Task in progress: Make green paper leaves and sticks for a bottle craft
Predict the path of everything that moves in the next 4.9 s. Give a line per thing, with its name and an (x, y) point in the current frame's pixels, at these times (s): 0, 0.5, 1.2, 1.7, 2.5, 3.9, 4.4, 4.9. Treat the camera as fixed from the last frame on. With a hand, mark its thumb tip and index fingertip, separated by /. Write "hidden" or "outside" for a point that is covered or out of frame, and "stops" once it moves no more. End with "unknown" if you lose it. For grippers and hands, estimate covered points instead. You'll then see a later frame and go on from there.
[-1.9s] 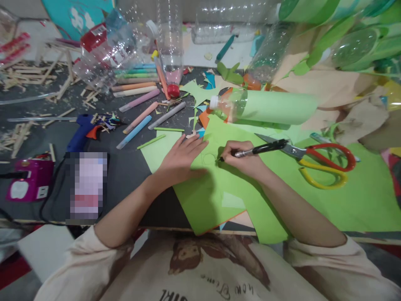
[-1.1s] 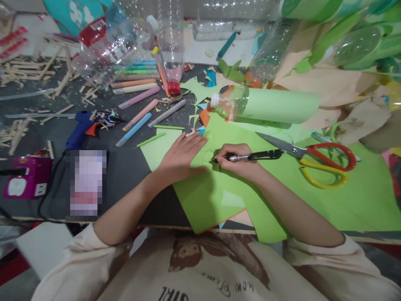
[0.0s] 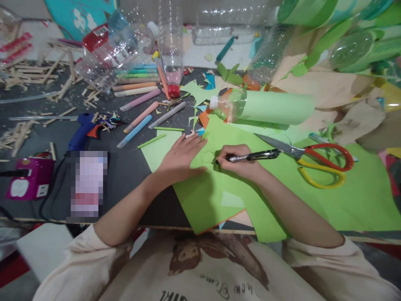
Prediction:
black pen: (247, 156) (248, 156) (262, 148) (257, 152) (244, 164) (240, 166) (244, 165) (238, 164)
small green paper piece with leaf outlines: (211, 158) (211, 158) (210, 157) (210, 157) (210, 150) stops
left hand: (206, 168)/(206, 141) (206, 168)/(206, 141) (202, 158)/(205, 139) (208, 169)/(206, 145) (206, 171)/(207, 141) (204, 172)/(205, 140) stops
right hand: (220, 161)/(222, 166) (220, 159)/(223, 163) (227, 142)/(231, 148) (229, 134)/(229, 134) (215, 159)/(216, 163) (212, 161)/(213, 165) (213, 159)/(215, 163) (211, 161)/(211, 164)

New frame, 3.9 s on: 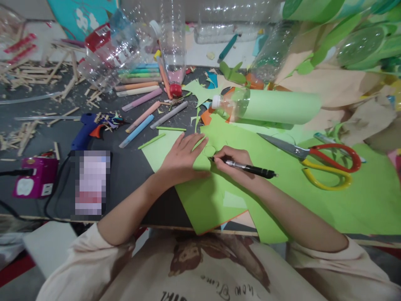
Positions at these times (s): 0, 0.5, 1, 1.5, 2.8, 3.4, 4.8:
black pen: (243, 166) (247, 165) (241, 164) (241, 164) (241, 162) (241, 162) (259, 152)
right hand: (214, 160)/(216, 165) (215, 158)/(217, 163) (213, 161)/(213, 164) (212, 161)/(212, 163) (214, 167)/(214, 170) (214, 168)/(214, 171) (224, 148)/(225, 150)

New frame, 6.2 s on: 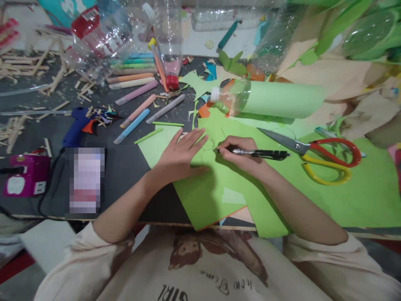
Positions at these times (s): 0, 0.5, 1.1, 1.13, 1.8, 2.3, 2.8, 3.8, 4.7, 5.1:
black pen: (252, 153) (258, 149) (254, 152) (254, 151) (258, 150) (256, 155) (254, 156) (251, 159) (254, 167) (254, 168)
right hand: (220, 151)/(220, 156) (224, 150)/(224, 154) (221, 152)/(221, 156) (221, 152)/(221, 156) (223, 154)/(224, 158) (223, 154)/(222, 157) (223, 157)/(224, 161) (219, 163)/(219, 168) (223, 163)/(222, 168) (219, 165)/(219, 173)

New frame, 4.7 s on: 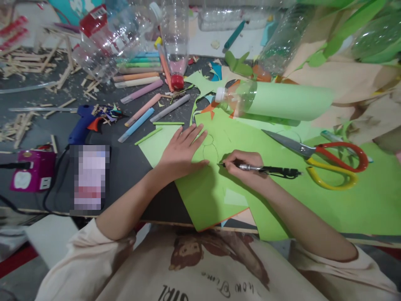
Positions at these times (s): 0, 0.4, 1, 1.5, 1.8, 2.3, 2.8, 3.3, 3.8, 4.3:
black pen: (258, 169) (257, 170) (277, 159) (280, 157) (258, 150) (249, 147) stops
small green paper piece with leaf outlines: (209, 142) (211, 149) (214, 160) (214, 161) (214, 160) (215, 161) (215, 160) (215, 160) (214, 160) hidden
right hand: (226, 163)/(225, 169) (222, 165)/(222, 174) (244, 142)/(236, 143) (255, 137)/(244, 129) (221, 145)/(224, 152) (218, 149)/(228, 156) (216, 148)/(225, 155) (214, 144)/(223, 151) (215, 140)/(224, 148) (218, 136)/(226, 146)

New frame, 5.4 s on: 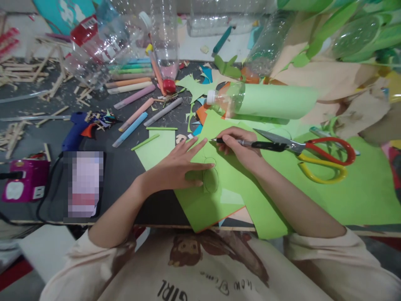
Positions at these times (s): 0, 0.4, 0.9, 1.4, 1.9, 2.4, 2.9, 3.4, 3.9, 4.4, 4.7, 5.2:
black pen: (248, 144) (252, 147) (254, 147) (254, 147) (261, 139) (259, 140) (253, 143) (253, 142) (257, 139) (261, 140) (254, 143) (255, 142)
right hand: (217, 136)/(219, 141) (214, 148)/(231, 159) (219, 146)/(232, 158) (219, 144)/(233, 156) (223, 132)/(232, 146) (221, 133)/(230, 147) (217, 136)/(226, 148) (220, 137)/(230, 149) (222, 140)/(232, 150) (223, 136)/(232, 149) (218, 136)/(229, 148) (220, 140)/(230, 150)

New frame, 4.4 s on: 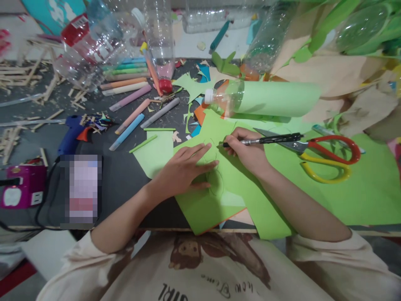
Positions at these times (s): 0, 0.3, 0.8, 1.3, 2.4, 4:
black pen: (261, 140) (254, 144) (255, 143) (254, 141) (253, 147) (211, 162)
small green paper piece with leaf outlines: (214, 163) (214, 162) (214, 162) (214, 162) (211, 158) (183, 147)
left hand: (209, 184)/(216, 165) (209, 183)/(216, 163) (209, 182)/(216, 163) (208, 181)/(216, 163) (202, 163)/(209, 154) (211, 162)/(199, 172)
right hand: (222, 137)/(231, 150) (217, 137)/(229, 149) (219, 141)/(230, 152) (220, 146)/(231, 154) (224, 132)/(218, 130) (226, 156)/(223, 164)

